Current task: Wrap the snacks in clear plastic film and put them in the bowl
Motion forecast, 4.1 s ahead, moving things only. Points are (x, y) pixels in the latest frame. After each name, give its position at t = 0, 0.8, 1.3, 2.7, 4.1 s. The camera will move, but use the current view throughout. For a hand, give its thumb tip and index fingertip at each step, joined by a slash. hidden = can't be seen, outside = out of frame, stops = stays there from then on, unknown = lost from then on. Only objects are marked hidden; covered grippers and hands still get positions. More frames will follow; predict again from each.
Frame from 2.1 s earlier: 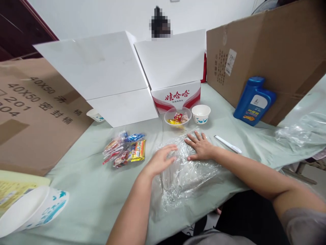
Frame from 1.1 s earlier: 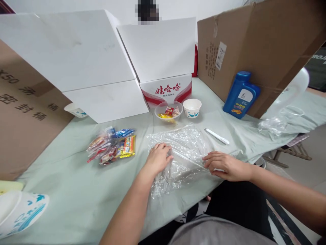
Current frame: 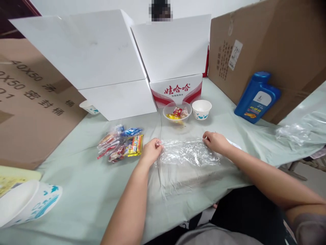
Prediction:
clear plastic film sheet: (186, 151) (191, 153) (185, 148) (186, 148) (193, 157)
left hand: (161, 146)/(161, 144) (183, 155)/(183, 146) (181, 158)/(179, 144) (162, 147)/(163, 146) (208, 181)/(206, 160)
right hand: (205, 139)/(203, 139) (206, 139)/(206, 140) (195, 157)/(191, 143) (209, 142)/(206, 143) (209, 145)/(195, 147)

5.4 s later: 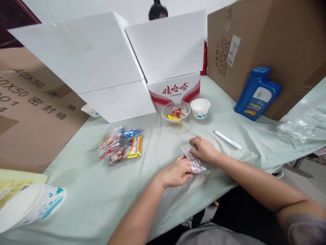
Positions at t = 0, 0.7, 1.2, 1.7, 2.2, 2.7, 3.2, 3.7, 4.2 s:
clear plastic film sheet: (193, 159) (194, 149) (182, 146) (183, 157) (190, 158) (184, 152) (182, 155) (200, 94) hidden
yellow snack bars: (134, 147) (134, 147) (134, 147) (134, 147) (134, 147) (134, 147) (134, 147) (135, 142) (159, 144)
left hand: (192, 176)/(198, 178) (182, 155)/(182, 140) (184, 151)/(183, 147) (187, 151)/(187, 150) (189, 152)/(192, 152) (184, 149)/(182, 147) (163, 147)/(165, 146) (142, 148)/(137, 141) (157, 144)/(160, 141)
right hand: (191, 150)/(190, 143) (196, 138)/(200, 138) (190, 169)/(186, 150) (190, 162)/(182, 162) (193, 151)/(190, 151) (190, 160)/(186, 153) (189, 159)/(182, 161) (204, 100)/(200, 98) (212, 129)/(213, 124)

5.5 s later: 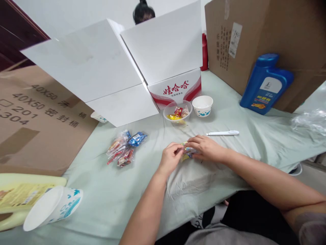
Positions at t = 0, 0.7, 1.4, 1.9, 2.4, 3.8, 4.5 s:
yellow snack bars: (187, 151) (189, 144) (186, 147) (192, 150) (177, 102) (175, 112) (175, 112)
clear plastic film sheet: (186, 152) (180, 144) (181, 157) (181, 160) hidden (185, 157) (188, 152)
left hand: (182, 149)/(184, 149) (169, 165)/(173, 165) (183, 163)/(175, 137) (183, 165)/(176, 143) unknown
right hand: (192, 155)/(186, 146) (209, 129)/(205, 125) (192, 158)/(185, 145) (198, 155)/(191, 150) (178, 109)/(176, 103) (214, 175)/(199, 155) (213, 166)/(213, 169)

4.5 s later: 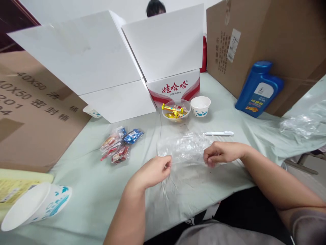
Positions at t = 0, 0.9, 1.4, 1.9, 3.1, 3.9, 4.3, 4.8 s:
clear plastic film sheet: (185, 150) (185, 150) (187, 150) (174, 154) (172, 149) (185, 148) (181, 152) (181, 150)
left hand: (167, 171)/(169, 173) (166, 146)/(167, 140) (187, 163)/(187, 156) (155, 151)/(150, 156) (156, 163)/(159, 151) (161, 171)/(163, 163) (159, 166)/(162, 168) (153, 164)/(157, 163)
right hand: (209, 164)/(208, 167) (198, 143)/(199, 143) (206, 129)/(206, 126) (194, 172)/(184, 159) (195, 162)/(185, 153) (213, 145)/(205, 137) (208, 155)/(203, 143) (207, 151)/(208, 156)

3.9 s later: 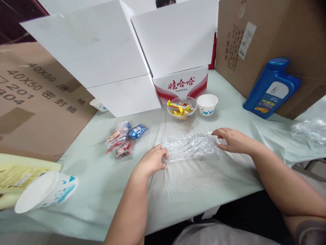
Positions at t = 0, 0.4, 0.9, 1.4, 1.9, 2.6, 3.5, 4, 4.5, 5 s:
clear plastic film sheet: (190, 146) (186, 150) (186, 148) (184, 149) (182, 149) (204, 149) (203, 148) (194, 142) (193, 154) (195, 149)
left hand: (164, 167)/(167, 159) (163, 163)/(165, 164) (157, 160)/(161, 159) (159, 151)/(159, 151) (151, 146)/(149, 145) (206, 184)/(213, 162) (200, 160)/(202, 160) (189, 144)/(194, 157) (197, 153)/(195, 148) (199, 154)/(191, 144)
right hand: (219, 145)/(211, 136) (213, 155)/(208, 143) (213, 151)/(213, 155) (208, 142)/(210, 147) (208, 145)/(208, 144) (211, 144)/(205, 144) (203, 134)/(198, 132) (201, 150)/(196, 151) (194, 155)/(192, 149) (195, 150)/(199, 147)

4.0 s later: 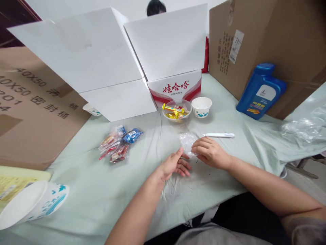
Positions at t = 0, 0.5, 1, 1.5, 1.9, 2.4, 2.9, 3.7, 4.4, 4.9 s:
clear plastic film sheet: (188, 144) (188, 157) (190, 152) (191, 150) (185, 155) (198, 109) hidden hidden hidden hidden
blue snack packets in clear film: (132, 135) (132, 135) (132, 135) (132, 135) (132, 135) (132, 135) (132, 135) (140, 133) (179, 149) (184, 156)
white utility knife: (220, 135) (220, 135) (220, 135) (220, 135) (220, 135) (220, 135) (220, 135) (211, 138) (205, 156) (205, 142)
left hand: (184, 147)/(189, 160) (191, 156)/(190, 150) (194, 156)/(186, 147) (188, 150)/(181, 145) (181, 147)/(179, 148) (173, 151)/(174, 148) (166, 146)/(167, 144) (144, 137)/(133, 131) (174, 144)/(175, 145) (182, 162)/(183, 148)
right hand: (196, 153)/(191, 154) (189, 157)/(187, 152) (190, 152)/(194, 149) (193, 143)/(195, 144) (187, 160)/(186, 147) (202, 109)/(195, 108) (197, 107)/(200, 106) (209, 138)/(207, 137) (205, 157)/(203, 157) (204, 144)/(201, 142)

